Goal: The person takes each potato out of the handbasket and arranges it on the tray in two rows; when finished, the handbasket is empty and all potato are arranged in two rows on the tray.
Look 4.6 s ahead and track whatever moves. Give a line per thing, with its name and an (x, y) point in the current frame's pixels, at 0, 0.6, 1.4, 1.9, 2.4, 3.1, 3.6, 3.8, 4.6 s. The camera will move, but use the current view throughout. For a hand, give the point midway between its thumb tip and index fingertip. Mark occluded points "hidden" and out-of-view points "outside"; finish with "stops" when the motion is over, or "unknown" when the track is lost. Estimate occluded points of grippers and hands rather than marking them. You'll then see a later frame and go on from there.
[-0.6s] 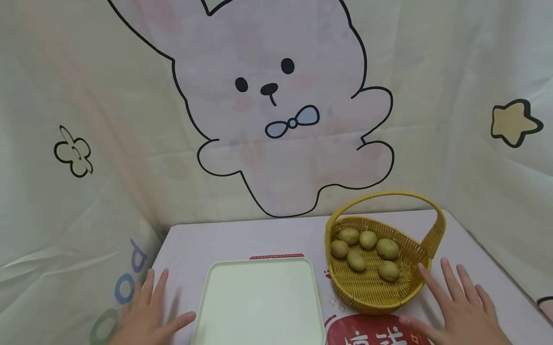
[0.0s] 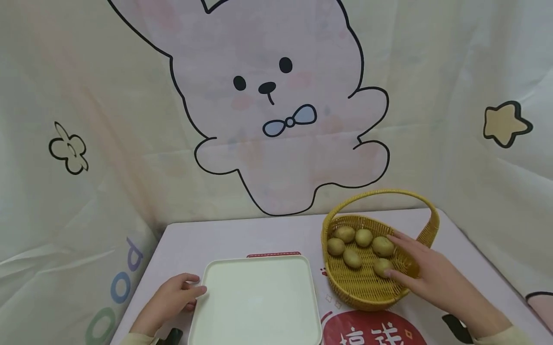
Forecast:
yellow potato: (345, 234) (345, 234) (345, 234) (345, 235) (344, 236) (357, 243) (339, 266) (313, 272) (237, 280)
right hand: (390, 257) (359, 226) (353, 234) (351, 236) (348, 237) (361, 243) (344, 267) (317, 273) (239, 280)

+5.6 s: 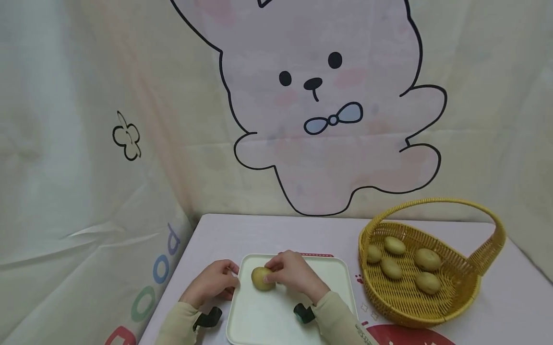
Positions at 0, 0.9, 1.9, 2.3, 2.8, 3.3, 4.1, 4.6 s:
right hand: (267, 277) (276, 272) (408, 279) (435, 260) (435, 258) (434, 260) (431, 263) (436, 259)

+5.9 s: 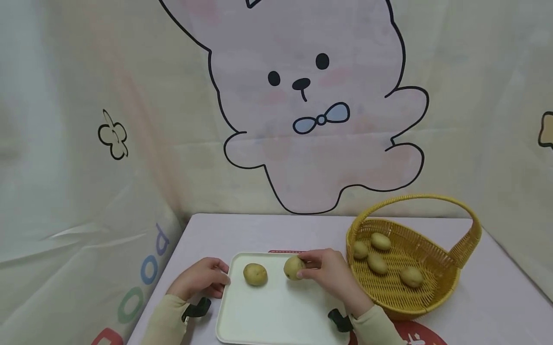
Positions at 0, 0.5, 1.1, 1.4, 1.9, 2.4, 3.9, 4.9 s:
yellow potato: (295, 267) (286, 277) stops
right hand: (300, 269) (290, 277) (289, 276) (291, 275) (291, 276) (292, 275) (314, 284) (391, 240)

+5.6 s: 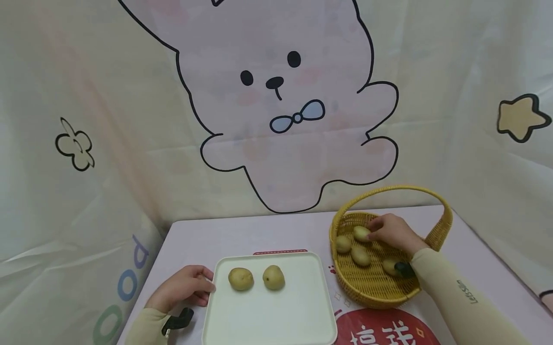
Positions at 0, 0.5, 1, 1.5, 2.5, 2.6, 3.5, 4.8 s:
yellow potato: (363, 234) (359, 233) (364, 234) (362, 244) (301, 272) stops
right hand: (371, 234) (367, 235) (370, 235) (370, 248) (306, 275) (305, 275) (307, 274) (302, 275)

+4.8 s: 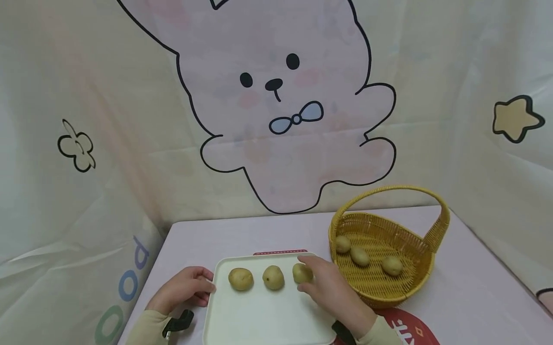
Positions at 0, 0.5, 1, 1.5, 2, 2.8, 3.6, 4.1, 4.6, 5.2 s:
yellow potato: (342, 244) (342, 244) (342, 244) (343, 243) (342, 244) (346, 242) (355, 262) (298, 285) (249, 304) (234, 315)
right hand: (303, 275) (363, 263) (361, 238) (350, 241) (346, 244) (351, 242) (360, 264) (300, 286) (250, 307) (234, 316)

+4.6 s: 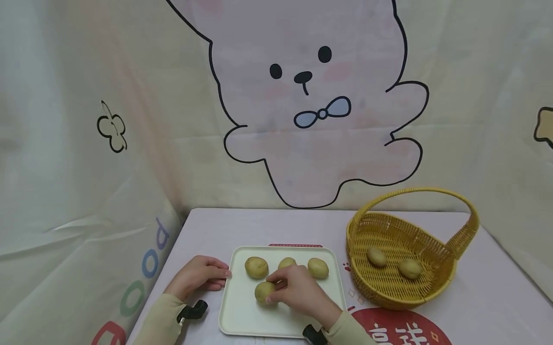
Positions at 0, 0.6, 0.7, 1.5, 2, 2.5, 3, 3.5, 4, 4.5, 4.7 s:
yellow potato: (266, 293) (250, 302) stops
right hand: (269, 296) (252, 304) (252, 304) (255, 304) (255, 304) (265, 304) (335, 293) (406, 269) (417, 263) stops

